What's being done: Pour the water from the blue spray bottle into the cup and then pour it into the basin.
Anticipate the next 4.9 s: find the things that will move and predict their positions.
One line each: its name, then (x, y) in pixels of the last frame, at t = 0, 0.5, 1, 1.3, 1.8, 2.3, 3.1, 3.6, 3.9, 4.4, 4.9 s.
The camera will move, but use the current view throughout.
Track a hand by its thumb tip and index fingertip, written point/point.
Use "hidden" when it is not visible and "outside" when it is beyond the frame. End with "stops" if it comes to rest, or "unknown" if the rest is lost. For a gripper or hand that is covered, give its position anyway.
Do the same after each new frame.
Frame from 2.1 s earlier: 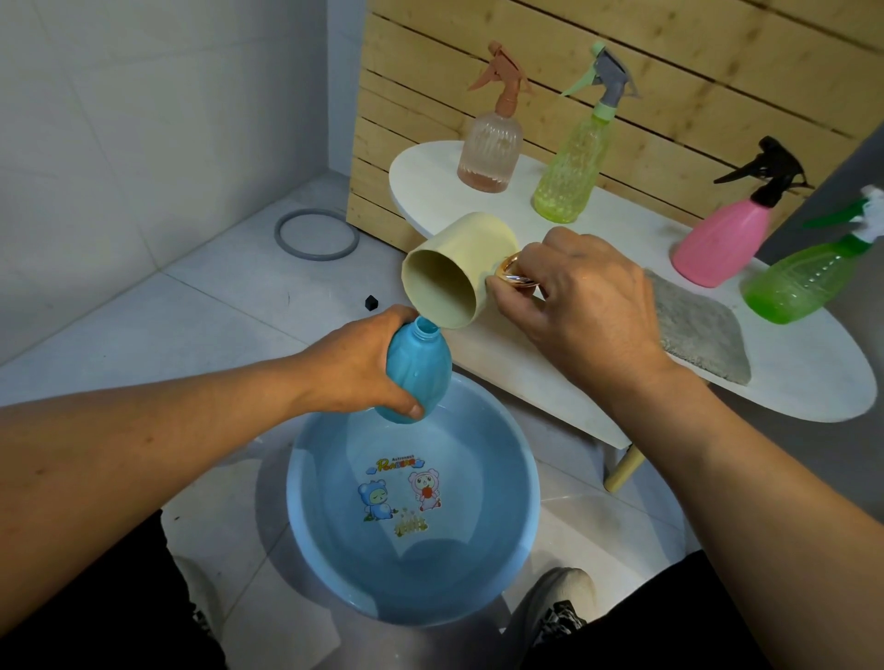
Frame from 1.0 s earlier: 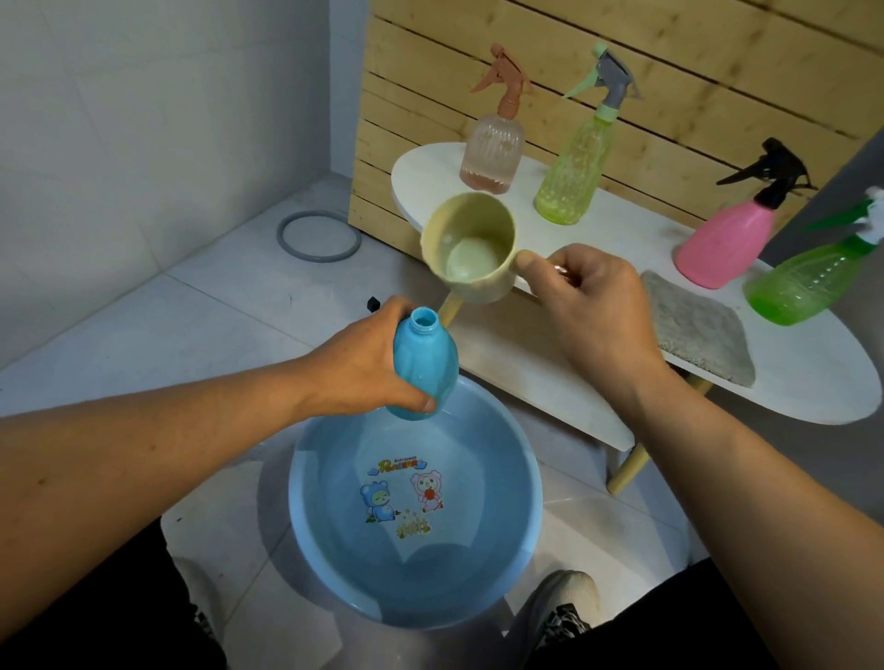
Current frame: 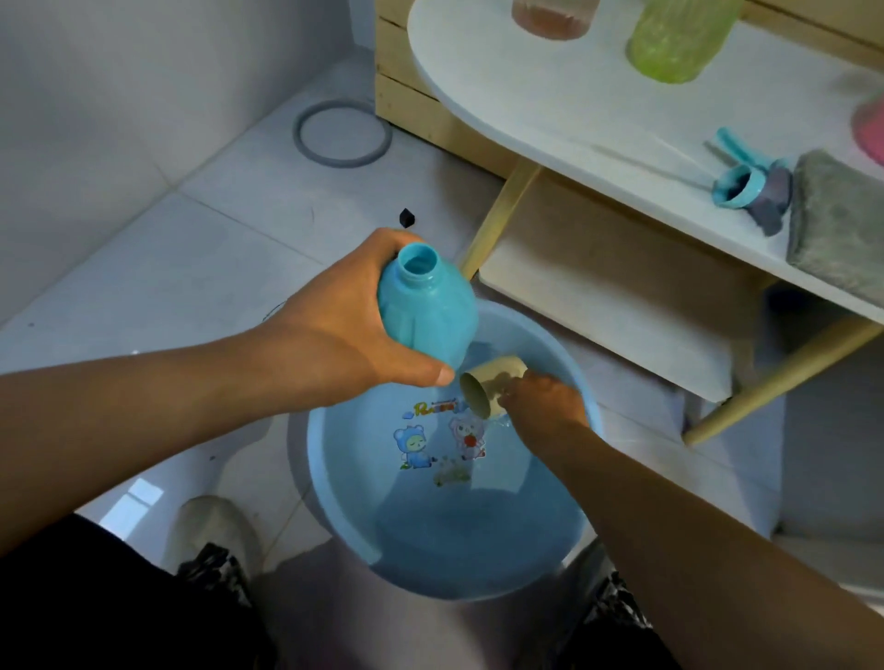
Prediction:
pale yellow mug with gold ring handle: (492, 385) (459, 396) (476, 342) (524, 238) (508, 203) (497, 218) (495, 220) (497, 220) (493, 218) stops
blue spray bottle body: (428, 309) (417, 304) (375, 298) (372, 296) (396, 310) (421, 321) (423, 326) (424, 329) (423, 331) stops
left hand: (457, 376)/(438, 259) (445, 370)/(424, 253) (410, 366)/(376, 239) (407, 368)/(372, 237) (427, 384)/(404, 254) (448, 397)/(438, 256) (443, 402)/(434, 261) (446, 406)/(437, 261) (444, 407)/(437, 265) stops
right hand: (505, 393)/(504, 384) (489, 396)/(492, 413) (516, 348)/(533, 360) (598, 225)/(626, 257) (601, 177)/(649, 248) (590, 191)/(659, 259) (605, 201)/(675, 273) (606, 195)/(677, 274) (599, 194)/(671, 271) (596, 201)/(677, 277) (593, 200)/(668, 274)

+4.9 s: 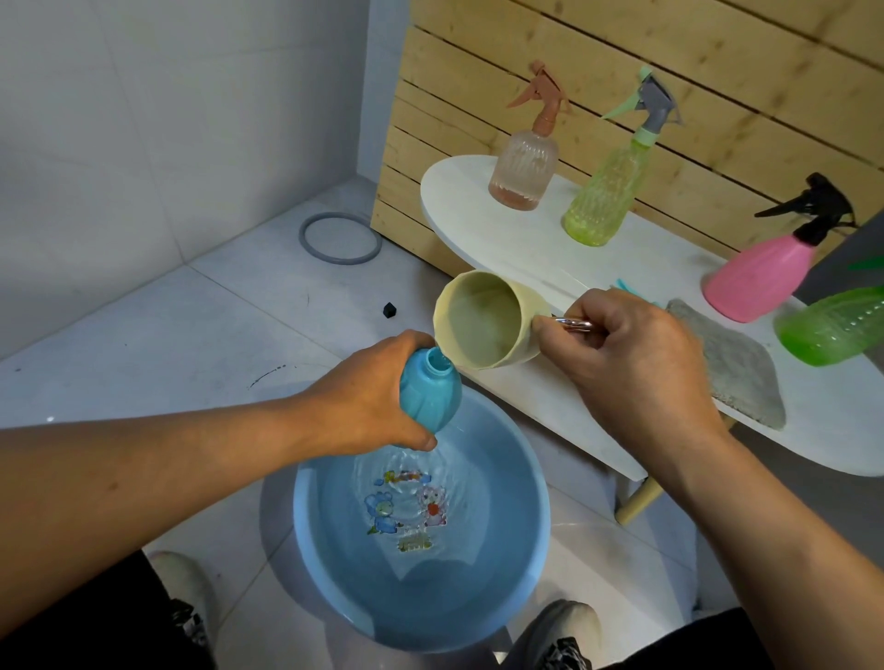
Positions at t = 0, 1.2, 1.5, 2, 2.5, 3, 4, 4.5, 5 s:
pale yellow mug with gold ring handle: (488, 319) (488, 320) (487, 321) (487, 322) (487, 320) (486, 318) (484, 312) (482, 307) (481, 299)
right hand: (543, 315)/(579, 355) (541, 315)/(582, 353) (540, 316)/(574, 351) (538, 319)/(568, 351) (537, 317)/(565, 350) (535, 317)/(562, 349) (529, 314)/(568, 345) (526, 313)/(556, 338) (527, 311)/(557, 330)

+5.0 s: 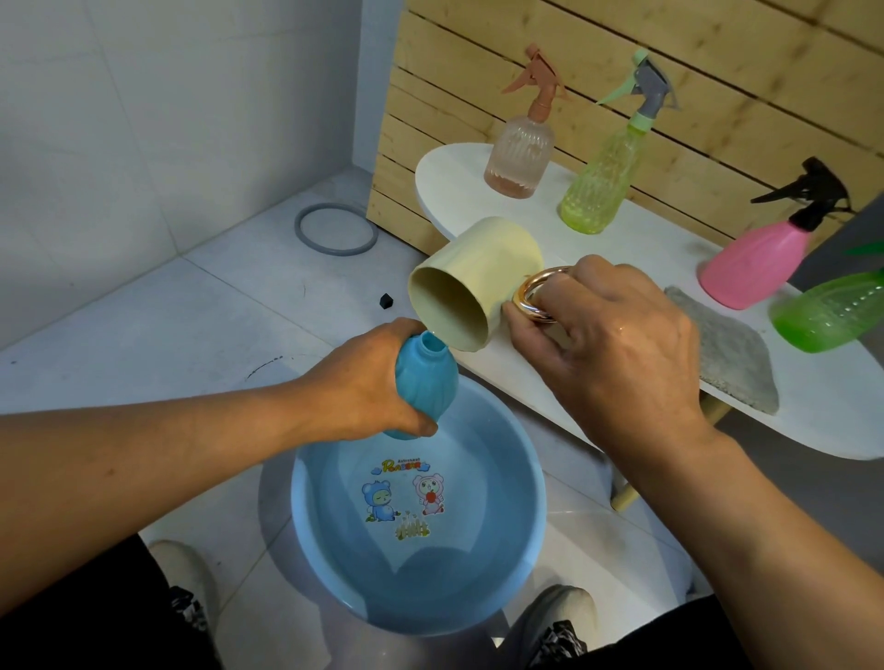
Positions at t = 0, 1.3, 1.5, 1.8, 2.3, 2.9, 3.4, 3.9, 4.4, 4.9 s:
pale yellow mug with gold ring handle: (474, 283) (456, 427) (455, 435) (434, 452) (445, 420) (500, 291) (475, 294) (471, 310) stops
blue spray bottle body: (427, 378) (419, 360) (417, 362) (416, 358) (407, 359) (417, 383) (417, 399) stops
left hand: (443, 431)/(442, 338) (439, 408)/(426, 328) (438, 409)/(426, 334) (438, 404)/(424, 331) (427, 408)/(416, 328) (432, 438)/(429, 345) (427, 455)/(434, 360) (432, 454)/(441, 352) stops
right hand: (520, 294)/(550, 314) (468, 437)/(477, 455) (470, 461)/(469, 455) (450, 475)/(449, 472) (468, 429)/(486, 439) (550, 290)/(569, 311) (526, 288)/(567, 324) (530, 303)/(570, 338) stops

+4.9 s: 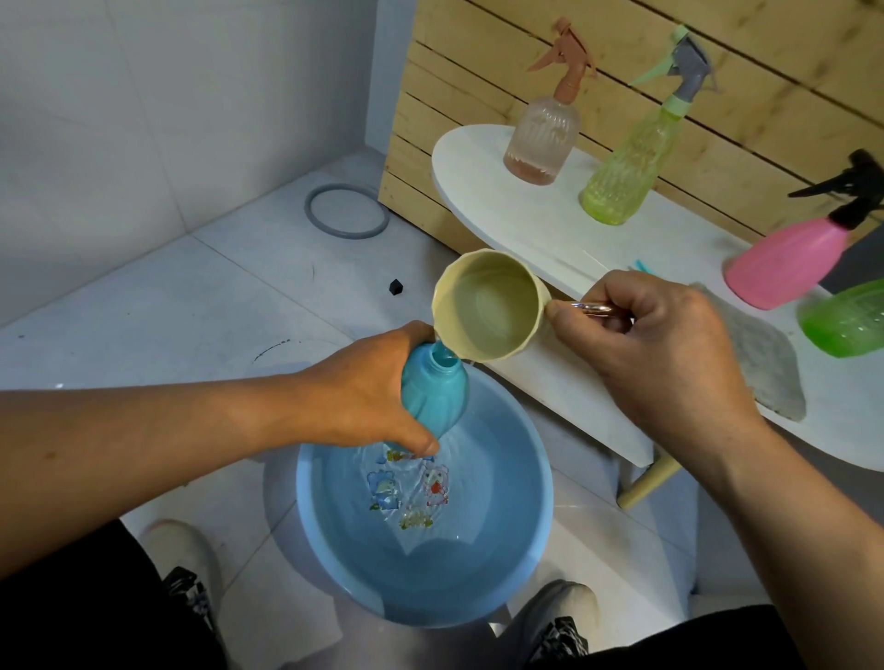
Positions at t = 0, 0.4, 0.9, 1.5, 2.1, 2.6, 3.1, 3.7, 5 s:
pale yellow mug with gold ring handle: (490, 305) (492, 306) (495, 307) (495, 309) (495, 307) (497, 307) (495, 310) (495, 304) (497, 373)
blue spray bottle body: (435, 391) (435, 391) (435, 392) (434, 393) (435, 393) (435, 394) (435, 394) (434, 393) (427, 359)
left hand: (446, 451)/(456, 349) (446, 453)/(455, 347) (448, 453)/(454, 347) (448, 452)/(456, 347) (447, 454)/(456, 349) (447, 454)/(454, 350) (448, 457)/(457, 350) (446, 455)/(456, 347) (442, 412)/(438, 323)
right hand: (554, 303)/(593, 341) (555, 301)/(594, 341) (557, 300)/(598, 342) (557, 299)/(596, 340) (557, 300)/(586, 337) (560, 298)/(592, 333) (554, 300)/(590, 335) (559, 297)/(584, 330) (549, 427)/(533, 426)

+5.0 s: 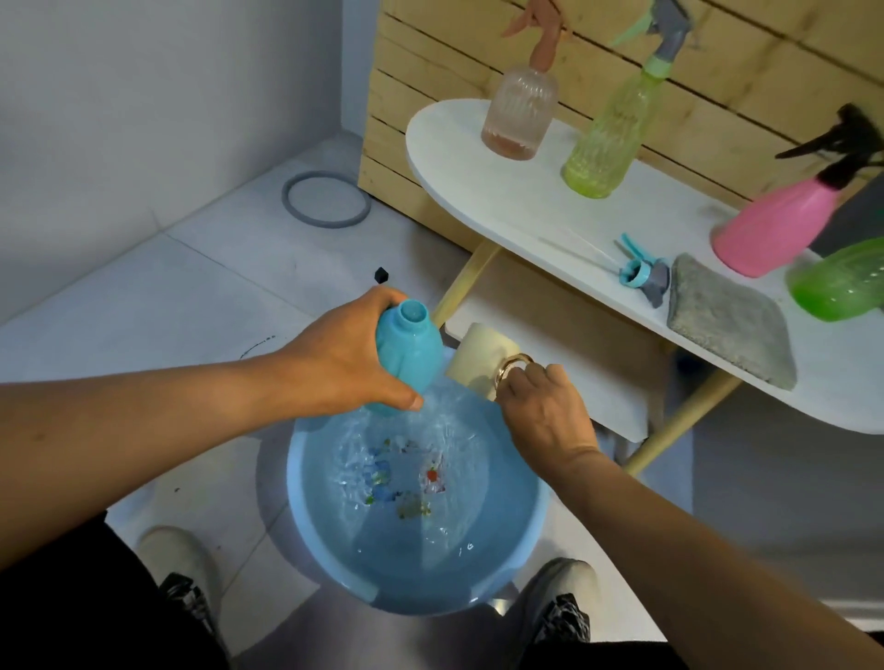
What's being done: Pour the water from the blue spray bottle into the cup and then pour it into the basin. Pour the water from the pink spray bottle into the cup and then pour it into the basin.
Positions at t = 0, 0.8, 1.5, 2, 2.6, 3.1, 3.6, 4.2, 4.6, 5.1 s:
pale yellow mug with gold ring handle: (483, 359) (499, 113) (452, 124) (451, 122) (459, 124) stops
blue spray bottle body: (409, 349) (451, 244) (463, 244) (464, 246) (495, 249) (505, 268) (493, 278) (492, 280) (481, 284) (471, 284)
blue and grey trigger spray head: (645, 273) (645, 273) (645, 273) (645, 273) (645, 273) (630, 256) (624, 247) (627, 138) outside (534, 141)
left hand: (427, 404)/(418, 311) (483, 291)/(470, 187) (496, 289)/(469, 187) (495, 290)/(470, 188) (528, 289)/(500, 196) (533, 312)/(514, 215) (522, 326)/(506, 228) (523, 325)/(505, 228) (512, 332)/(492, 229) (502, 331)/(485, 230)
right hand: (540, 409)/(525, 410) (565, 138)/(540, 163) (509, 127)/(493, 130) (507, 113)/(502, 141) (673, 252)/(687, 290) (621, 245)/(649, 283) (617, 239)/(641, 276) (617, 132)/(620, 168) (637, 39)/(728, 5) (506, 197)/(536, 116)

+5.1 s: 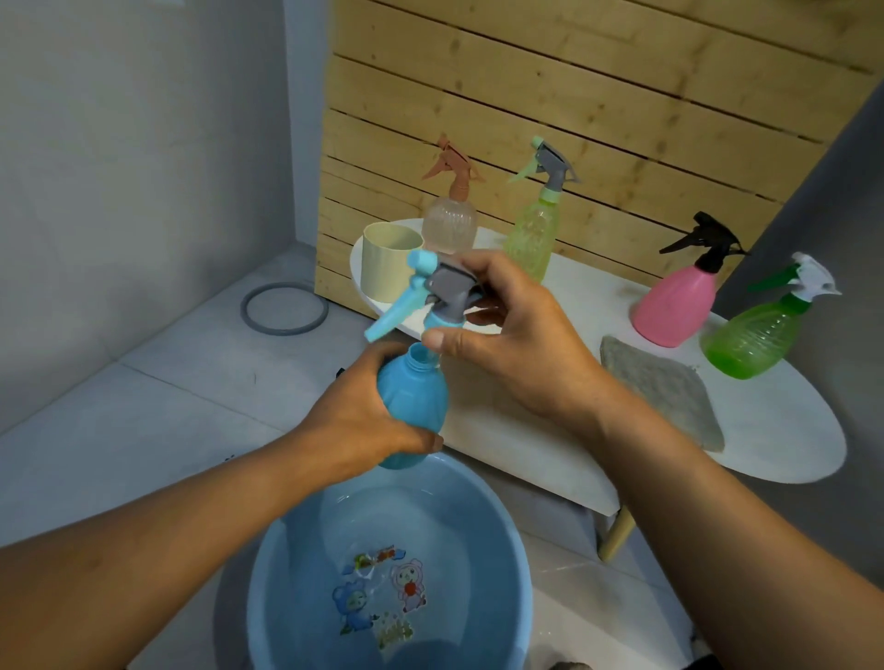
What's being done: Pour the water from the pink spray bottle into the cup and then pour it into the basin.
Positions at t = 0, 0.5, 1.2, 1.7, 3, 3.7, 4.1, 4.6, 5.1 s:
blue spray bottle body: (413, 402) (424, 433) (421, 428) (409, 402) (384, 382) (501, 314) (526, 317) (532, 319) (540, 314)
blue and grey trigger spray head: (445, 287) (442, 368) (421, 342) (415, 306) (400, 289) (535, 226) (558, 249) (549, 239) (553, 240)
left hand: (446, 444)/(421, 352) (453, 480)/(433, 383) (449, 467)/(430, 378) (448, 434)/(406, 348) (424, 398)/(374, 330) (528, 340)/(510, 278) (540, 343)/(539, 290) (549, 342)/(542, 287) (583, 343)/(532, 282)
right hand: (427, 337)/(441, 273) (440, 391)/(430, 363) (427, 399)/(411, 293) (408, 378)/(433, 295) (436, 344)/(432, 351) (545, 272)/(527, 264) (557, 275)/(546, 265) (533, 263)/(555, 261) (546, 261)/(560, 262)

